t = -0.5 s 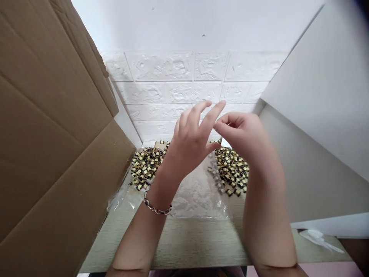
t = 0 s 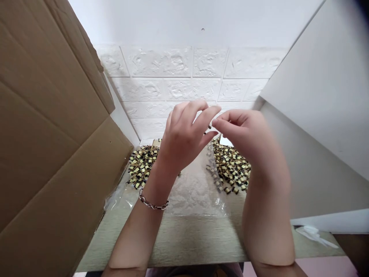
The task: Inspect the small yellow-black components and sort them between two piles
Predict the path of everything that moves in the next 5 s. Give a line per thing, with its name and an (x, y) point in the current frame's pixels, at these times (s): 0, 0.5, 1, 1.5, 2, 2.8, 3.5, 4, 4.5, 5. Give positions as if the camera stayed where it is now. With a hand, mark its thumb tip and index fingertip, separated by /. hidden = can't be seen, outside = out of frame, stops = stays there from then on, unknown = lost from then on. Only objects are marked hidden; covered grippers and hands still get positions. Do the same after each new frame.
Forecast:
small yellow-black transformer component: (209, 127) (203, 126) (201, 128) (200, 129) (196, 130) (196, 129) (199, 131) (201, 131) (206, 129) (202, 123)
left hand: (213, 129)/(217, 111) (205, 126)/(205, 118) (208, 129)/(211, 121) (201, 130)/(203, 125) (199, 134)/(202, 127) (197, 133)/(200, 126) (201, 136)/(202, 130) (206, 135)/(206, 130) (210, 133)/(210, 127) (203, 128)/(203, 120)
right hand: (218, 123)/(222, 134) (216, 125)/(221, 137) (216, 126)/(218, 136) (211, 126)/(220, 133) (209, 128)/(221, 137) (207, 129)/(213, 139) (205, 130)/(209, 140) (209, 130)/(210, 138) (211, 127)/(213, 138) (212, 126)/(213, 133)

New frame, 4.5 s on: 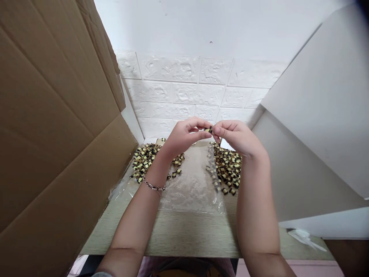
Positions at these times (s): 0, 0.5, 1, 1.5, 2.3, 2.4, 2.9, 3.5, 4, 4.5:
small yellow-black transformer component: (209, 130) (206, 125) (198, 127) (199, 128) (202, 131) (202, 131) (203, 131) (201, 127) stops
left hand: (213, 134)/(213, 129) (207, 129)/(206, 123) (201, 131)/(201, 124) (201, 132)/(201, 125) (204, 135)/(205, 128) (205, 135)/(205, 128) (206, 136)/(206, 128) (204, 131)/(203, 125) stops
right hand: (214, 129)/(215, 138) (215, 128)/(215, 134) (214, 127)/(212, 130) (214, 131)/(211, 130) (215, 130)/(211, 131) (215, 130)/(211, 131) (216, 127)/(215, 134) (215, 129)/(215, 136) (214, 130)/(212, 134) (213, 129)/(211, 134)

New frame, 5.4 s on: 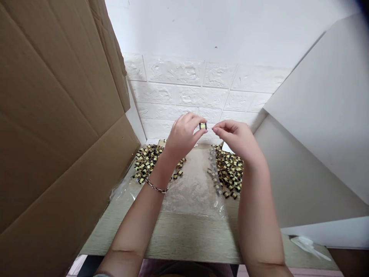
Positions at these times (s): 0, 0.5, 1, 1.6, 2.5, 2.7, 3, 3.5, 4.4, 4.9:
small yellow-black transformer component: (203, 126) (206, 130) (207, 131) (206, 131) (207, 132) (208, 133) (208, 132) (212, 134) (192, 119) (196, 121)
left hand: (207, 130)/(207, 123) (209, 134)/(210, 128) (209, 135)/(209, 129) (208, 135)/(208, 130) (208, 136)/(210, 131) (210, 137)/(212, 132) (211, 137)/(213, 132) (216, 139)/(216, 133) (195, 120)/(192, 118) (193, 118)/(196, 119)
right hand: (215, 129)/(212, 132) (220, 129)/(216, 133) (219, 129)/(215, 133) (214, 132)/(212, 137) (216, 134)/(216, 142) (217, 135)/(218, 143) (217, 135)/(219, 144) (217, 136)/(220, 145) (212, 136)/(214, 143) (206, 124)/(204, 122)

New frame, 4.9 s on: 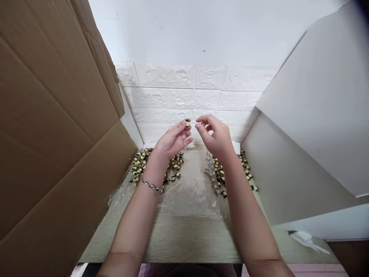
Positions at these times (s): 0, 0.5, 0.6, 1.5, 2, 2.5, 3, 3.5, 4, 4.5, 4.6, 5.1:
small yellow-black transformer component: (188, 123) (188, 123) (188, 124) (191, 125) (192, 126) (194, 128) (193, 127) (192, 128) (197, 123) (202, 123) (201, 125) (198, 127)
left hand: (185, 121)/(189, 121) (184, 120)/(190, 124) (185, 120)/(190, 124) (190, 123)/(191, 126) (191, 123)/(192, 127) (193, 126)/(195, 128) (193, 126)/(194, 131) (192, 122)/(194, 130) (194, 124)/(196, 125) (204, 132)/(204, 117) (204, 132)/(205, 119) (203, 132)/(205, 122)

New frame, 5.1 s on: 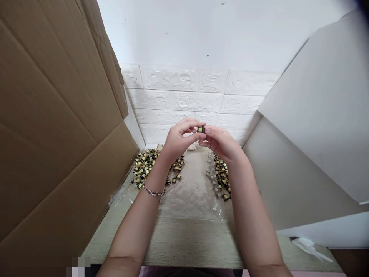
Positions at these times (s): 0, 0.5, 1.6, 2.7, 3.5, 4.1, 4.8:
left hand: (206, 135)/(208, 124) (203, 133)/(205, 124) (203, 134)/(203, 125) (201, 134)/(202, 126) (202, 135)/(202, 127) (200, 134)/(201, 127) (199, 130)/(199, 122)
right hand: (204, 130)/(201, 132) (210, 130)/(206, 132) (210, 128)/(208, 131) (209, 125)/(205, 129) (209, 126)/(205, 126) (206, 126)/(202, 127) (208, 125)/(204, 122)

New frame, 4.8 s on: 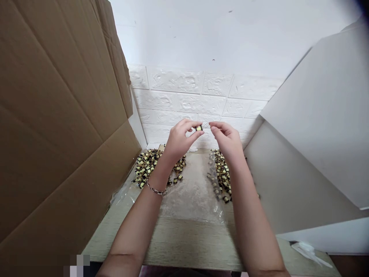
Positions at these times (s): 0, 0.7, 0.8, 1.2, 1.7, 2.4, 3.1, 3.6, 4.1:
left hand: (203, 132)/(203, 124) (203, 134)/(204, 126) (204, 135)/(205, 127) (206, 137)/(208, 130) stops
right hand: (213, 127)/(208, 124) (213, 128)/(211, 129) (214, 128)/(212, 129) (217, 129)/(214, 129) (220, 126)/(215, 128) (210, 133)/(208, 134) stops

